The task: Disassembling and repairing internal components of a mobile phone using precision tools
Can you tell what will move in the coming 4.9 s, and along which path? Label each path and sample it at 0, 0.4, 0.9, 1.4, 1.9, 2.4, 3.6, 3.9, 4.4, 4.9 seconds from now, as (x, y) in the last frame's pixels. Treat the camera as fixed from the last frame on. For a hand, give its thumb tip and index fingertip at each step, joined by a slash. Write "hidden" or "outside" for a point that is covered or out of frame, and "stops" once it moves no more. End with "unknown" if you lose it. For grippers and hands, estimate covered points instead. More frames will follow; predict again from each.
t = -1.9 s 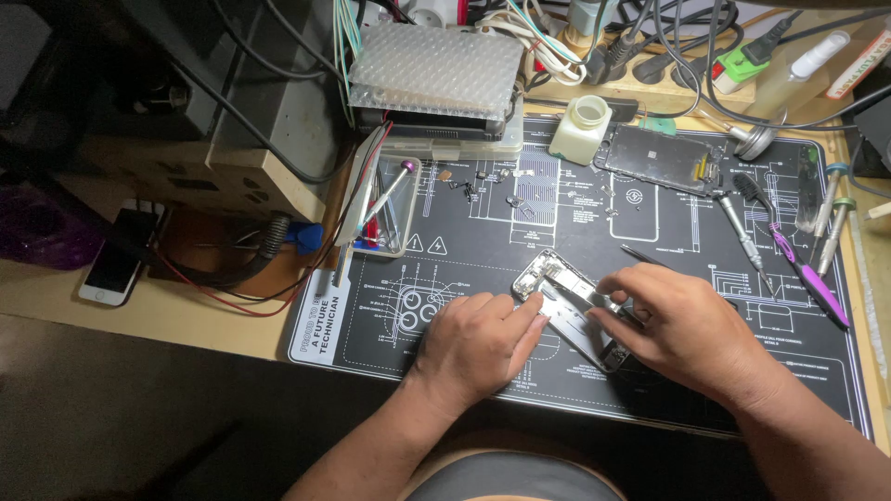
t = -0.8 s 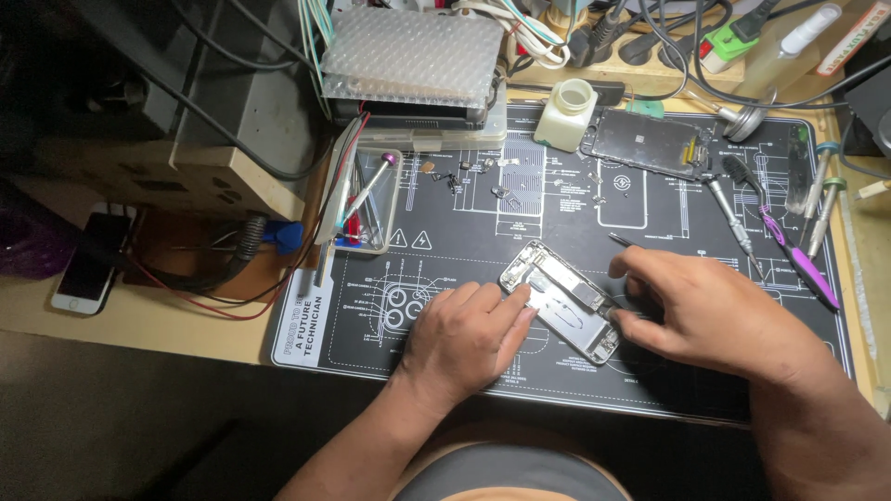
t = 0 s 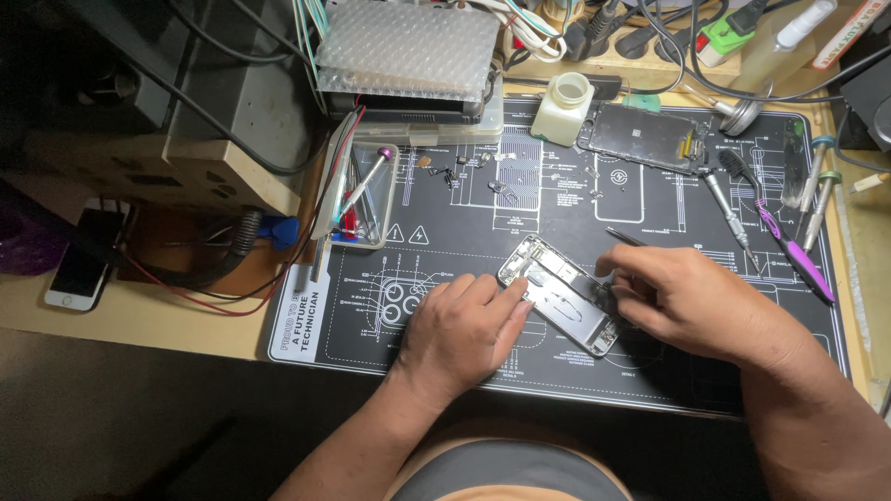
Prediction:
left hand: (526, 304)/(525, 282) (526, 306)/(525, 284) (557, 331)/(555, 276) (573, 336)/(574, 279) (574, 336)/(573, 277) (572, 337)/(580, 283) stops
right hand: (618, 299)/(606, 282) (619, 303)/(574, 287) (613, 308)/(578, 285) (627, 300)/(594, 289) (633, 327)/(618, 313) (608, 340)/(593, 307) (642, 319)/(607, 294) (644, 316)/(604, 293) (635, 314)/(603, 294) (638, 328)/(612, 286)

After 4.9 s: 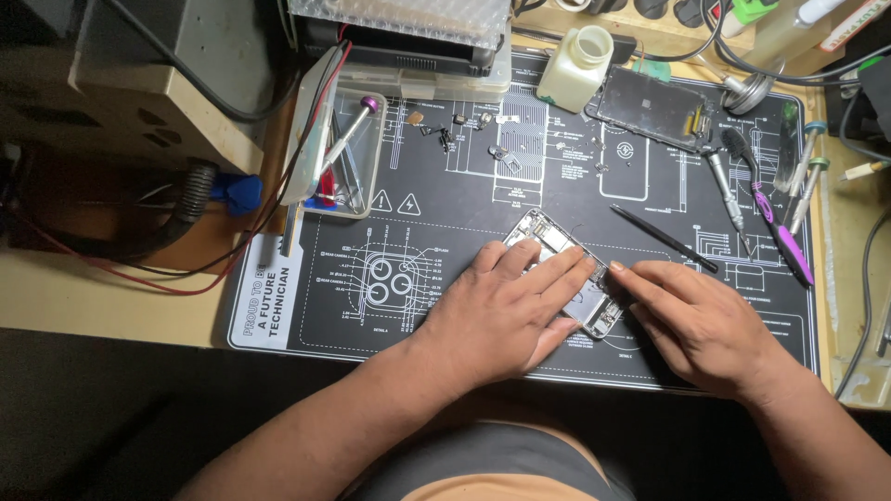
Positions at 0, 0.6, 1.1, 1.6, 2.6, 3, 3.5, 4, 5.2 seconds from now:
black tweezers: (665, 238) (665, 238) (665, 238) (665, 238) (673, 241) (716, 228) (708, 287) (690, 298) (681, 295)
left hand: (577, 322)/(590, 264) (580, 325)/(585, 271) (575, 326)/(589, 275) (581, 328)/(593, 294) (580, 327)/(600, 293) (582, 324)/(600, 290) (580, 318)/(598, 284) stops
right hand: (639, 311)/(617, 269) (635, 319)/(612, 274) (603, 300)/(620, 280) (602, 288)/(621, 287) (676, 231)/(674, 216) (689, 239)/(722, 206) (657, 287)/(656, 273) (643, 300)/(623, 287) (628, 296)/(620, 283)

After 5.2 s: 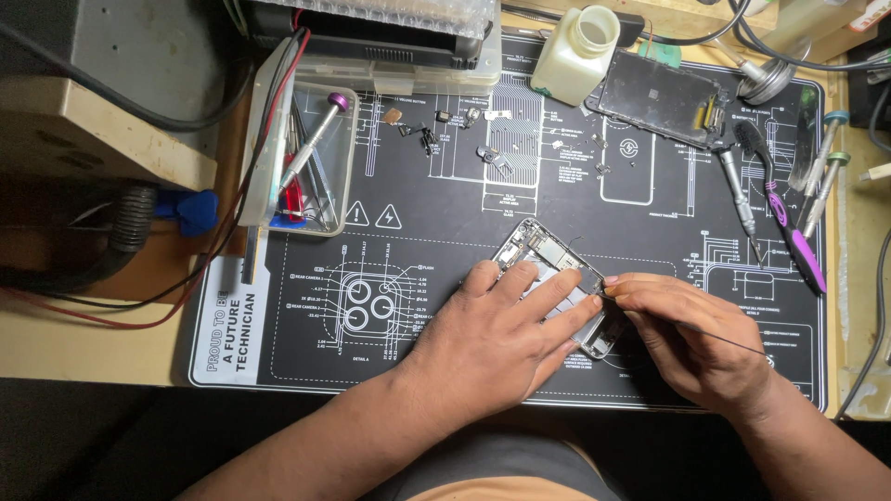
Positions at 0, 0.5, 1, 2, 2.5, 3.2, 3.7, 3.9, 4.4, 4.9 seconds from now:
black tweezers: (692, 326) (695, 324) (692, 324) (696, 242) (630, 205) hidden hidden hidden hidden hidden
right hand: (630, 316)/(621, 301) (634, 314)/(626, 300) (632, 314)/(626, 300) (689, 252)/(682, 240) (619, 218)/(598, 194) (557, 181)/(563, 180) (579, 252)/(582, 253) (584, 246)/(588, 249) (587, 240)/(591, 254) (577, 242)/(582, 257)

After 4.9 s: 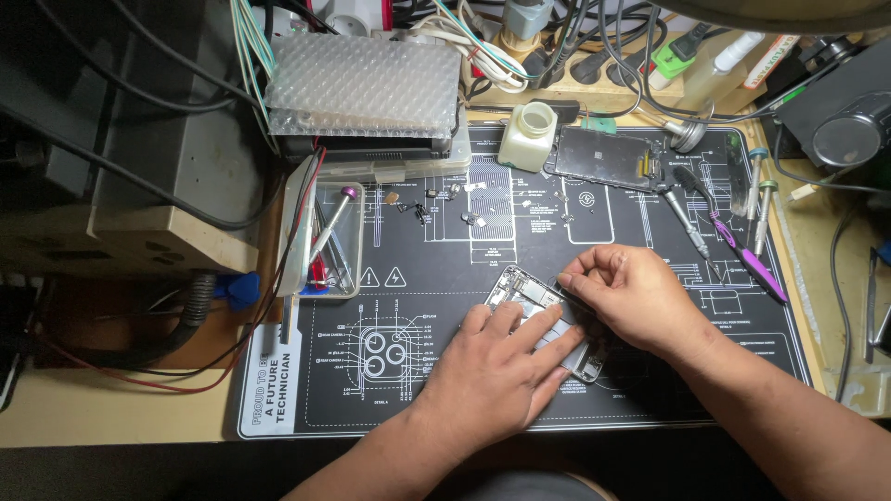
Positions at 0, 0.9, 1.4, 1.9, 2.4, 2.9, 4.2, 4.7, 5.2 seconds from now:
left hand: (568, 369)/(581, 328) (571, 367)/(582, 328) (570, 368)/(577, 329) (569, 371)/(568, 326) (566, 369)/(566, 327) (563, 373)/(562, 329) (565, 369)/(564, 317) (573, 354)/(537, 296) (574, 351)/(535, 292)
right hand: (560, 277)/(567, 289) (566, 282)/(570, 287) (561, 288)/(563, 304) (567, 285)/(556, 276) (574, 302)/(543, 288) (572, 298)/(541, 285) (557, 300)/(533, 283) (560, 307)/(536, 288) (567, 312)/(537, 290)

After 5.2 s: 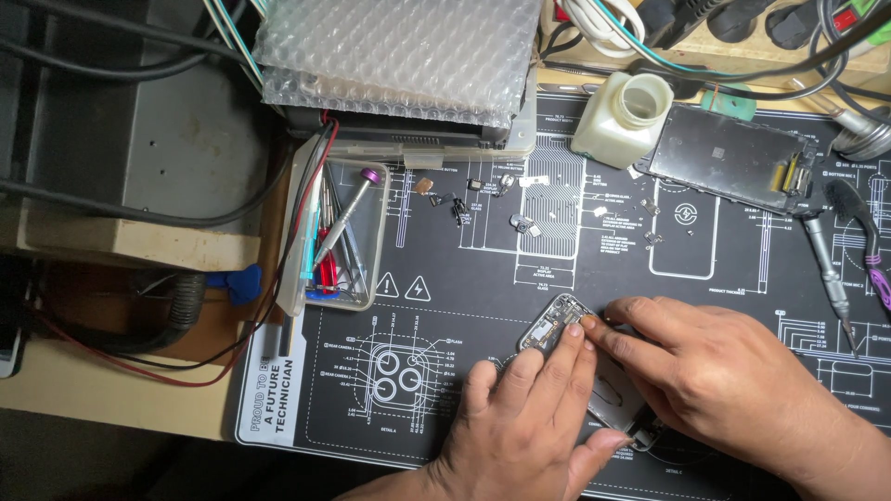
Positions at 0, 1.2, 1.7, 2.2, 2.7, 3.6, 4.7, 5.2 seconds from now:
opened phone chassis: (590, 372) (607, 381) (584, 398) (589, 388) (576, 365) (561, 382) stops
left hand: (627, 431)/(589, 342) (617, 455)/(558, 462) (604, 486)/(567, 405) (615, 442)/(580, 349) (596, 414)/(584, 376) (587, 338)/(574, 303) (576, 354)/(595, 288) (579, 352)/(591, 307)
right hand: (624, 365)/(590, 329) (732, 356)/(734, 350) (643, 393)/(673, 404) (668, 436)/(663, 446) (764, 350)/(767, 335) (675, 397)/(672, 371) (599, 329)/(617, 331) (638, 325)/(639, 317)

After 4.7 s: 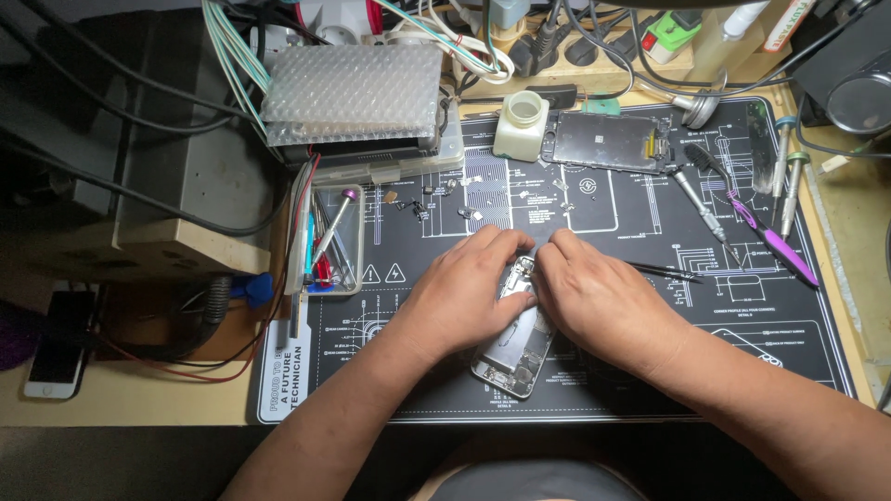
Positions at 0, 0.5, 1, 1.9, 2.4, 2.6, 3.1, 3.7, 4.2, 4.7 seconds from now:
opened phone chassis: (518, 327) (521, 328) (521, 327) (526, 349) stops
silver precision screwdriver: (703, 212) (703, 212) (703, 212) (698, 212) (617, 260) (615, 268) (602, 263) (584, 265) (576, 265) (568, 265)
left hand: (523, 297)/(529, 244) (527, 297)/(530, 260) (533, 297)/(528, 259) (542, 319)/(545, 282) stops
right hand: (545, 283)/(559, 281) (565, 266)/(567, 261) (716, 255)/(713, 228) (697, 219)/(717, 219) (612, 285)/(629, 213) (611, 292)/(627, 242) (601, 283)/(605, 224) (590, 284)/(577, 229) (581, 287)/(560, 227) (577, 284)/(547, 225)

